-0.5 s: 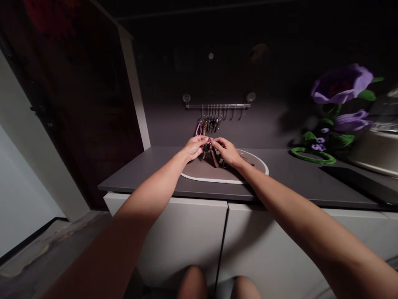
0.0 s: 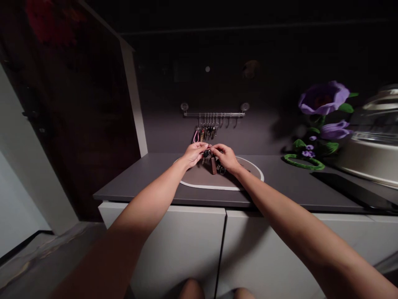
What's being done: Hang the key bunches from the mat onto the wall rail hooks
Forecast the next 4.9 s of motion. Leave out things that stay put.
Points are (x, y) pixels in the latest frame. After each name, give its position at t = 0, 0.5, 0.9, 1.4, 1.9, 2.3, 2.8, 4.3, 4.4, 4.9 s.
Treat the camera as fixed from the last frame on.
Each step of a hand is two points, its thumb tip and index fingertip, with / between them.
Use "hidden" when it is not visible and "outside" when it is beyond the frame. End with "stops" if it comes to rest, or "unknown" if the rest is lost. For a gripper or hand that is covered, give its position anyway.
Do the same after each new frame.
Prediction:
key bunch with brown leather strap: (210, 159) (213, 154) (222, 143) (225, 135) (224, 137) stops
left hand: (210, 145)/(208, 145) (210, 144)/(211, 143) (211, 148)/(212, 151) (211, 150)/(213, 155) (210, 150)/(211, 155) (209, 150)/(210, 154) (211, 152)/(212, 155) (223, 161)/(220, 162) (222, 161)/(220, 162) (220, 158)/(218, 159)
right hand: (212, 148)/(211, 150) (214, 144)/(214, 146) (222, 129)/(221, 133) (226, 120)/(224, 123) (224, 125)/(222, 126) (224, 126)/(222, 127) (223, 129)/(223, 127) (231, 155)/(227, 151) (231, 155)/(226, 152) (229, 156)/(225, 154)

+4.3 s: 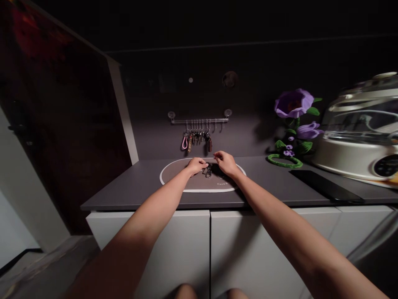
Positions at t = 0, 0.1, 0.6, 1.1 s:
left hand: (209, 164)/(208, 166) (209, 165)/(207, 165) (206, 162)/(204, 162) (203, 154)/(202, 154)

